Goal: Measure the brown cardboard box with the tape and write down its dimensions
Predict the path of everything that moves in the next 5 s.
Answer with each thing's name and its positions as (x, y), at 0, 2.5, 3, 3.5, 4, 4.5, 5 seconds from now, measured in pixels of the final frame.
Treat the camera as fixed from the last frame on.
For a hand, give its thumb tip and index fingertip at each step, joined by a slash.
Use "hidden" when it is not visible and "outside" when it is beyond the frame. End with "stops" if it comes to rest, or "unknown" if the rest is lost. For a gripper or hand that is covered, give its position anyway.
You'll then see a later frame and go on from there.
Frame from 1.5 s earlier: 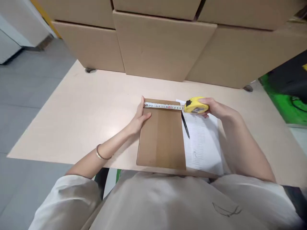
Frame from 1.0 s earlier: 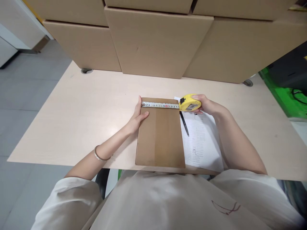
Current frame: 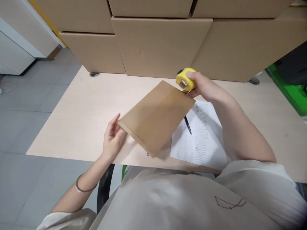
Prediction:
small brown cardboard box: (157, 118) (158, 125) (159, 125) (158, 126) (155, 125) stops
yellow tape measure: (186, 79) hidden (203, 111) (182, 115) (159, 119) stops
black pen: (188, 124) (188, 124) (188, 124) (188, 124) (188, 124) (188, 124) (237, 104)
left hand: (125, 129)/(119, 113) (137, 121)/(129, 99) (138, 120)/(129, 100) (138, 121)/(124, 99) (138, 120)/(124, 99) (137, 119)/(130, 102) (137, 118)/(129, 102)

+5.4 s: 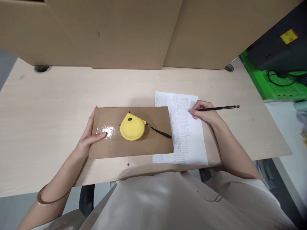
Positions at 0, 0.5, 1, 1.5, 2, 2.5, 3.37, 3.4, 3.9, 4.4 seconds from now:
black pen: (215, 109) (215, 108) (216, 109) (217, 109) (218, 108) (218, 108) (177, 110) (176, 111) (175, 113) (174, 118)
right hand: (186, 111)/(196, 112) (185, 111)/(196, 112) (186, 111)/(196, 112) (187, 112)/(196, 112) (187, 113)/(197, 112) (189, 112)/(197, 112) (175, 118)/(185, 127) (175, 118)/(184, 127) (175, 115)/(183, 126) (123, 140)/(135, 121)

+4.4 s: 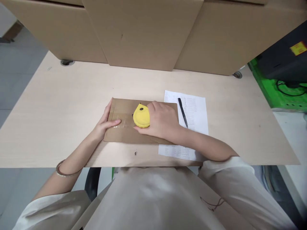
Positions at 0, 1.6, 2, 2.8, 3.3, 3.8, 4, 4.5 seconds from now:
small brown cardboard box: (142, 123) (149, 119) (143, 119) (133, 117) (134, 118) (150, 122) stops
yellow tape measure: (142, 116) (163, 60) (146, 68) (175, 61) (185, 72) (149, 86) (131, 89) (178, 88)
left hand: (121, 119)/(117, 101) (137, 106)/(121, 71) unknown
right hand: (134, 129)/(145, 114) (161, 46)/(162, 56) (134, 62)/(147, 70) (175, 45)/(167, 63) (188, 54)/(176, 72) (140, 68)/(147, 85) (117, 79)/(134, 88) (172, 80)/(175, 89)

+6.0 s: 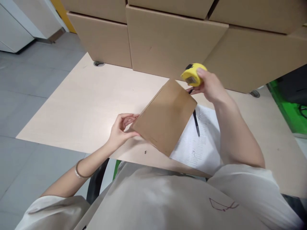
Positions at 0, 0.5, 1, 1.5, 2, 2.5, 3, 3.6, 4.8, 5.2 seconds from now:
small brown cardboard box: (165, 118) (160, 119) (160, 124) (161, 121) (160, 120) (161, 119) (158, 119) stops
yellow tape measure: (193, 75) (202, 117) (141, 95) (185, 103) (205, 112) (205, 110) (166, 119) stops
black pen: (196, 123) (196, 123) (196, 123) (196, 123) (196, 123) (196, 123) (196, 123) (195, 119) (240, 121) (240, 122)
left hand: (140, 137)/(132, 116) (135, 101)/(137, 96) (141, 114)/(137, 91) (140, 115)/(134, 91) (140, 114)/(135, 91) (139, 114)/(133, 91) (140, 114)/(128, 89) (141, 112)/(134, 93) stops
right hand: (192, 69)/(187, 77) (205, 110)/(197, 116) (131, 86)/(142, 94) (182, 95)/(186, 101) (206, 104)/(205, 112) (207, 102)/(206, 111) (161, 128)/(163, 101) (193, 123)/(198, 130) (206, 119)/(216, 125) (206, 120)/(217, 125)

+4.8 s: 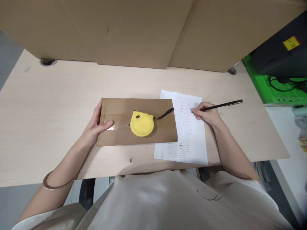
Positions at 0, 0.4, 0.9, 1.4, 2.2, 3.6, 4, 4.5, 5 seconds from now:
small brown cardboard box: (138, 121) (138, 122) (138, 121) (138, 121) (138, 121) (138, 121) (139, 120) (139, 122) (124, 114)
yellow tape measure: (142, 123) (142, 123) (142, 123) (142, 123) (142, 123) (142, 123) (142, 123) (182, 101) (187, 78)
black pen: (219, 106) (219, 106) (219, 106) (220, 107) (221, 106) (177, 110) (177, 115) (175, 129) (175, 129)
left hand: (113, 119)/(104, 97) (113, 119)/(104, 97) (112, 122)/(104, 97) (113, 121)/(104, 97) (113, 121)/(104, 98) (113, 119)/(106, 98) (113, 120)/(105, 98) (92, 102)/(99, 100) (64, 119)/(74, 97)
right hand: (187, 110)/(198, 113) (188, 110)/(199, 113) (189, 110)/(199, 113) (190, 110)/(199, 113) (194, 110)/(200, 113) (176, 114)/(184, 125) (151, 126)/(159, 109) (167, 107)/(179, 104) (183, 71)/(168, 76)

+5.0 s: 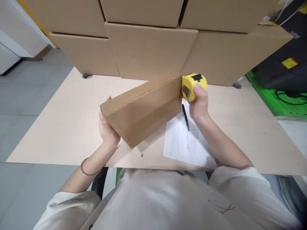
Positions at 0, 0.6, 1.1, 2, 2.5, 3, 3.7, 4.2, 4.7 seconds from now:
small brown cardboard box: (144, 110) (157, 117) (158, 122) (139, 117) (153, 117) (154, 124) stops
yellow tape measure: (193, 87) (177, 73) (161, 79) (183, 78) (189, 83) (149, 94) (179, 96) (178, 97) (155, 89)
left hand: (105, 109)/(109, 97) (142, 121)/(140, 97) (154, 99)/(146, 74) (137, 97)/(128, 76) (138, 106)/(140, 93) (142, 110)/(134, 100) (144, 106)/(134, 92) (144, 106)/(134, 92) (134, 119)/(128, 100)
right hand: (189, 81)/(178, 85) (173, 60)/(169, 72) (152, 71)/(161, 81) (186, 64)/(180, 77) (192, 71)/(181, 82) (139, 83)/(149, 93) (175, 92)/(181, 97) (173, 90)/(178, 97) (150, 87)/(157, 93)

